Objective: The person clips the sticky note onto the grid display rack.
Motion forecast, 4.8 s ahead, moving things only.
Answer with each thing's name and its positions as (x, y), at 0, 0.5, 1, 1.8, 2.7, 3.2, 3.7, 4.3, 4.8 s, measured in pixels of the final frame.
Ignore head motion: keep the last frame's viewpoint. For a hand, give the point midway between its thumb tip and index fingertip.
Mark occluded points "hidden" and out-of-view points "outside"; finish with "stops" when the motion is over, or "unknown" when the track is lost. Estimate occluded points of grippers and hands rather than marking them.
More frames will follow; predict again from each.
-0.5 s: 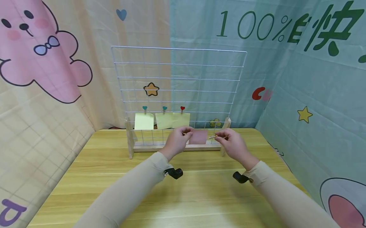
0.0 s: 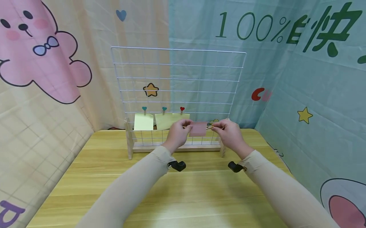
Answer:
pink sticky note: (198, 129) (198, 123) (198, 121) stops
small wooden clip with yellow heart: (210, 127) (206, 117) (204, 113) (202, 113) stops
left hand: (192, 124) (191, 118) stops
right hand: (211, 128) (206, 117) (204, 112) (202, 111) (202, 110) (202, 110) (200, 109) stops

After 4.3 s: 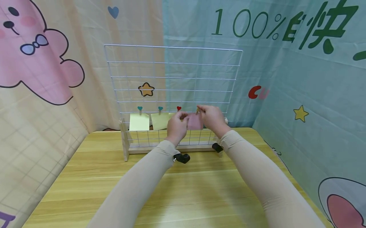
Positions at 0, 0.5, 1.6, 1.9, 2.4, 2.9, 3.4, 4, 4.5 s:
left hand: (188, 116) (187, 116) (188, 116) (187, 115) (187, 116) (186, 115) (184, 120) (173, 134) (156, 141)

